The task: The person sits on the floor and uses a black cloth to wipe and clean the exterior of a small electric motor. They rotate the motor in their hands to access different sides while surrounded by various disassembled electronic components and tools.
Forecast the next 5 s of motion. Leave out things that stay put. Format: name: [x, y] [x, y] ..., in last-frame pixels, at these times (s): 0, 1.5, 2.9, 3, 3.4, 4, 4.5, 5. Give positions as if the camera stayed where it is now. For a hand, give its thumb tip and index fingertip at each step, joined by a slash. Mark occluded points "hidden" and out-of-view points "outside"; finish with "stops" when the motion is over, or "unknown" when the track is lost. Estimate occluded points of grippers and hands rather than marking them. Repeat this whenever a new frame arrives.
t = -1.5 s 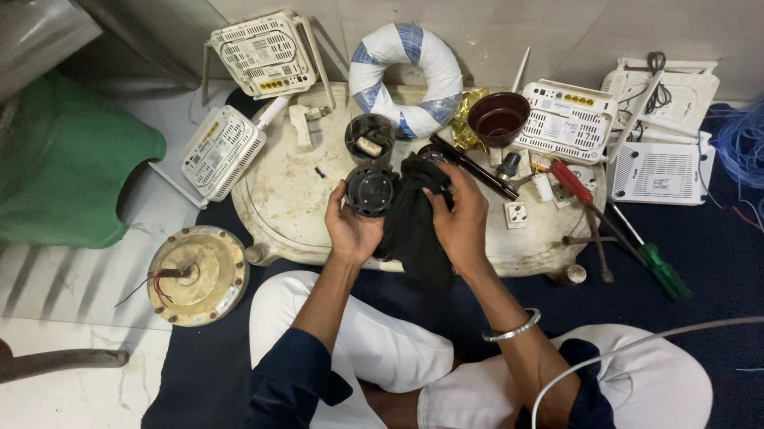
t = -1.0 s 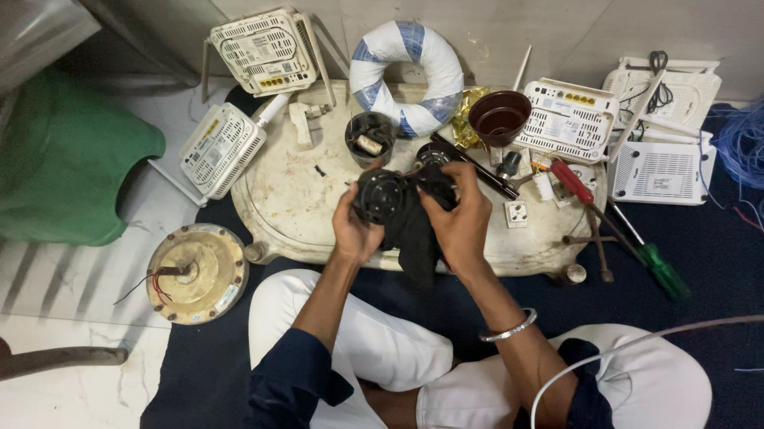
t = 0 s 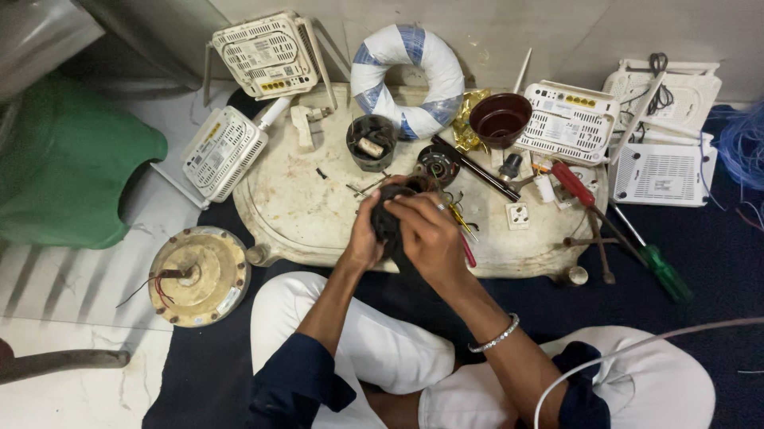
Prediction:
right hand: [404, 213]/[391, 201] [408, 216]/[393, 201] [399, 229]/[381, 217] [397, 229]/[380, 218] [411, 234]/[386, 225] [405, 229]/[392, 186] [413, 214]/[399, 196] [414, 216]/[417, 192]

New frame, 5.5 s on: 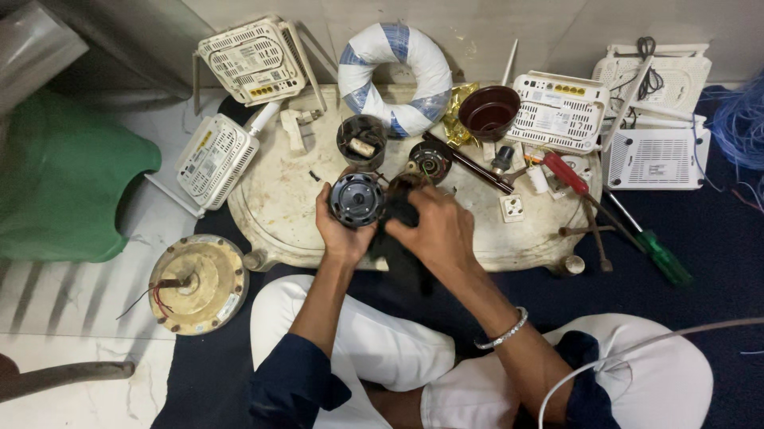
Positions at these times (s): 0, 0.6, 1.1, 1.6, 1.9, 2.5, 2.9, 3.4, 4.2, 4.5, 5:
round black motor housing: [357, 199] [377, 207] [370, 204] [366, 203] [365, 201] [366, 201] [366, 203] [381, 210] [361, 199] [372, 202] [378, 208]
black cloth: [402, 238] [406, 232] [400, 230] [393, 236] [386, 237] [391, 237] [401, 231] [401, 233] [377, 250] [386, 232] [383, 238]
left hand: [325, 185]/[353, 167] [353, 185]/[385, 177] [343, 185]/[376, 173] [337, 187]/[365, 172] [332, 187]/[360, 170] [334, 187]/[364, 171] [334, 187]/[366, 171] [358, 189]/[386, 176] [327, 188]/[352, 166] [343, 189]/[369, 168] [356, 190]/[383, 173]
right hand: [392, 223]/[408, 202] [394, 196]/[402, 170] [408, 216]/[387, 180] [400, 227]/[382, 194] [387, 234]/[372, 208] [396, 230]/[369, 212] [414, 218]/[391, 190] [406, 218]/[381, 193] [374, 250]/[363, 219] [385, 226]/[377, 194] [388, 232]/[370, 201]

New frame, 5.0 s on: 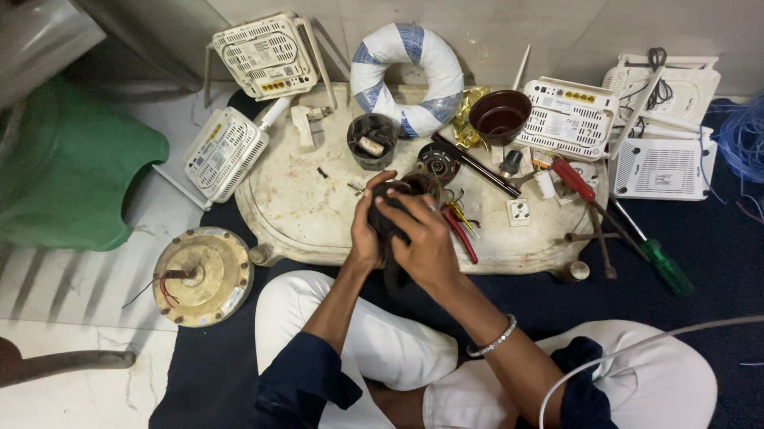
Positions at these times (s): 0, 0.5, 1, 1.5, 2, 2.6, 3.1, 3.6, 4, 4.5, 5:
round black motor housing: [387, 209] [380, 204] [387, 208] [387, 210] [374, 207] [379, 209] [384, 209] [366, 201] [382, 210] [373, 206] [374, 202]
black cloth: [392, 238] [394, 257] [407, 236] [403, 244] [391, 257] [385, 244] [388, 258] [388, 263] [393, 251] [395, 252] [386, 252]
left hand: [365, 190]/[392, 174] [348, 187]/[377, 169] [361, 187]/[392, 174] [366, 191]/[393, 170] [344, 190]/[369, 166] [356, 193]/[380, 166] [361, 192]/[385, 167] [336, 186]/[361, 157] [359, 188]/[388, 167] [345, 188]/[371, 163] [341, 188]/[370, 165]
right hand: [397, 233]/[380, 201] [385, 241]/[374, 231] [416, 218]/[405, 190] [413, 220]/[388, 192] [383, 246]/[392, 207] [383, 239]/[375, 199] [384, 245]/[367, 214] [392, 246]/[376, 221] [399, 225]/[376, 203] [405, 233]/[393, 193] [382, 240]/[374, 211]

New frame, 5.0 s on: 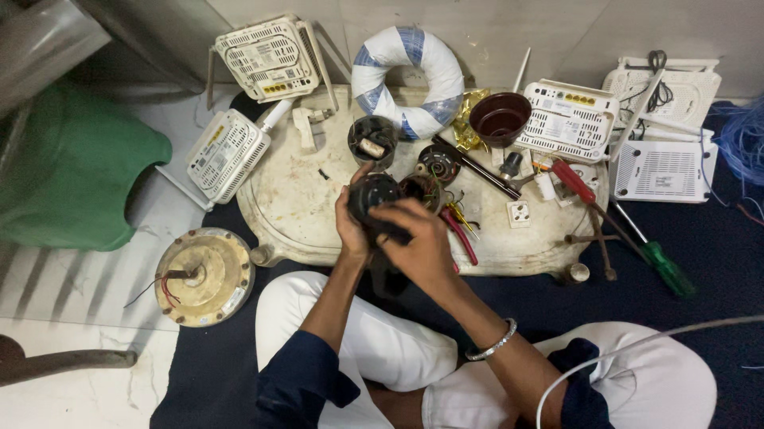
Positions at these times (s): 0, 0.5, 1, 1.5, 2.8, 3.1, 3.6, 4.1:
round black motor housing: [375, 200] [371, 195] [382, 201] [382, 207] [392, 215] stops
black cloth: [387, 250] [399, 235] [397, 239] [392, 245] [395, 247] [398, 248] [404, 235] [399, 239]
left hand: [341, 186]/[371, 164] [346, 185]/[362, 172] [390, 203]/[382, 184] [394, 215]/[397, 178] [399, 230]/[409, 183] [409, 230]/[400, 180] [390, 215]/[400, 182] [374, 204]/[397, 191]
right hand: [383, 238]/[375, 209] [412, 208]/[413, 192] [417, 215]/[406, 185] [410, 220]/[390, 198] [417, 230]/[394, 205] [414, 213]/[408, 190] [408, 207]/[415, 197] [401, 216]/[401, 212]

